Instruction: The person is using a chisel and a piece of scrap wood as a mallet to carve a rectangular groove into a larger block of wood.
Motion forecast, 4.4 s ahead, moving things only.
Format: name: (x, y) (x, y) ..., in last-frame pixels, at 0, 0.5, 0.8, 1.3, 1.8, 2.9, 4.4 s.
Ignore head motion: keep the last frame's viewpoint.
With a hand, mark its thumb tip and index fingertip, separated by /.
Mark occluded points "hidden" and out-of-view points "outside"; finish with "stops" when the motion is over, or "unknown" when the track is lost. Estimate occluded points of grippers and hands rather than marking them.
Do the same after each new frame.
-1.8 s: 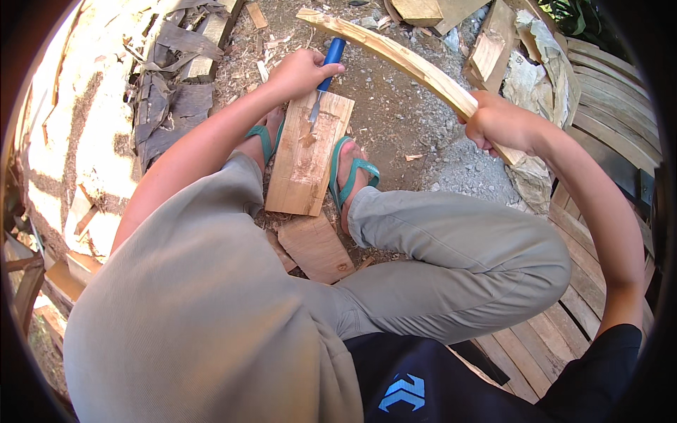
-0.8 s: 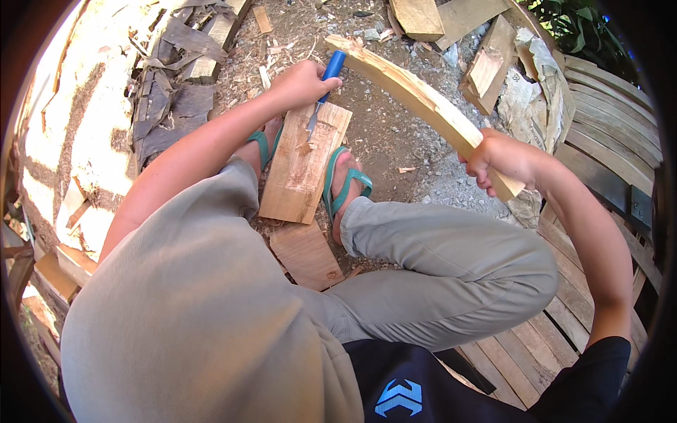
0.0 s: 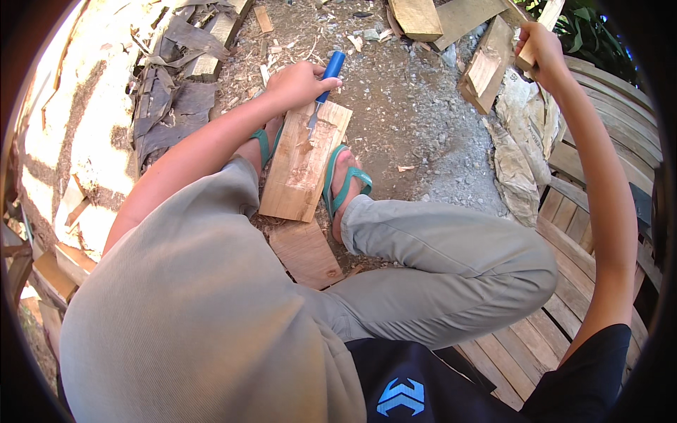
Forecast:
blue-handled chisel: (324, 90) (323, 90) (326, 92) (322, 94) (321, 94) (318, 100) (315, 114)
long scrap wood stick: (548, 17) (516, 22) (497, 17) (477, 25) (524, 18) (490, 47) (412, 118)
left hand: (343, 84)/(326, 80) (336, 86)/(316, 77) (339, 87)/(318, 77) (338, 89)/(317, 78) (338, 90)/(316, 84) (333, 93)/(313, 94) (336, 104)/(316, 106)
right hand: (517, 37)/(519, 43) (493, 67)/(490, 65) (517, 64)/(511, 60) (514, 86)/(508, 77) (539, 75)/(535, 70) (483, 120)/(482, 120) (478, 162)/(468, 145)

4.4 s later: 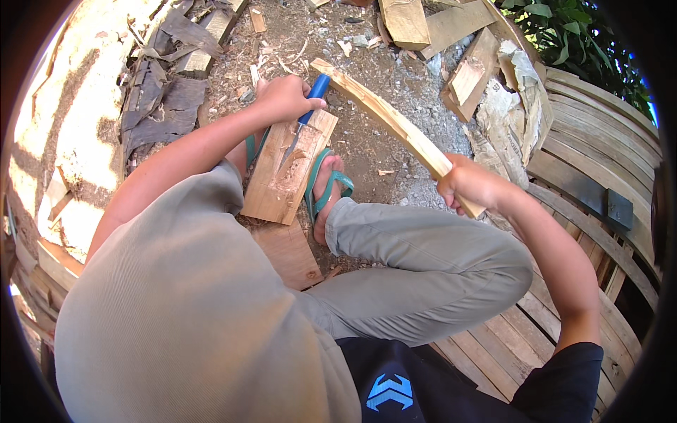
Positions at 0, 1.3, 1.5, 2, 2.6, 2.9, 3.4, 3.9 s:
blue-handled chisel: (306, 115) (296, 123) (324, 142) (296, 127) (214, 26) hidden hidden hidden
long scrap wood stick: (402, 125) (520, 144) (532, 153) (528, 148) (524, 144) (498, 109) (435, 133) (435, 133)
left hand: (327, 107)/(307, 107) (335, 95)/(327, 96) (352, 131)/(344, 129) (315, 88)/(309, 98) outside unknown
right hand: (462, 170)/(454, 154) (520, 83)/(498, 74) (534, 96)/(518, 93) (555, 87)/(543, 93) (517, 94)/(515, 96) (489, 162)/(499, 152) (369, 124)/(366, 100) (300, 135)/(276, 87)

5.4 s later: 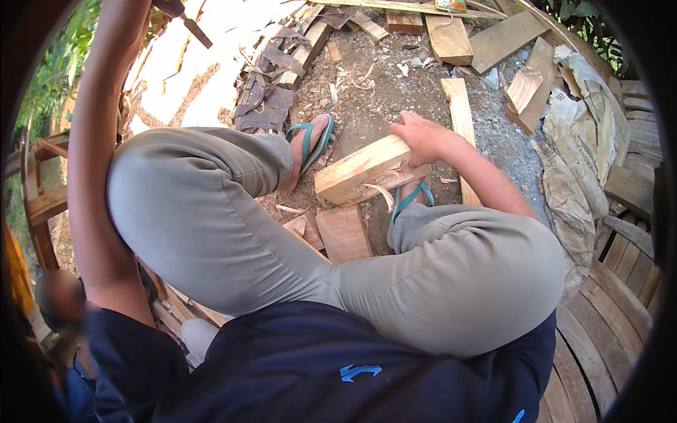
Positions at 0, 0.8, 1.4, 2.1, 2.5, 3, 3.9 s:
blue-handled chisel: (182, 16) (159, 26) (169, 14) (175, 16) (169, 17) (176, 14) (183, 17)
wood block with carved groove: (370, 171) (385, 146) (464, 41) (459, 48) (469, 51) (404, 67) (392, 141)
right hand: (414, 164)/(396, 134) (438, 150)/(426, 122) (477, 77)/(488, 63) (487, 85)/(484, 60) (479, 79)/(486, 67) (423, 112)/(419, 91) (430, 146)/(417, 136)

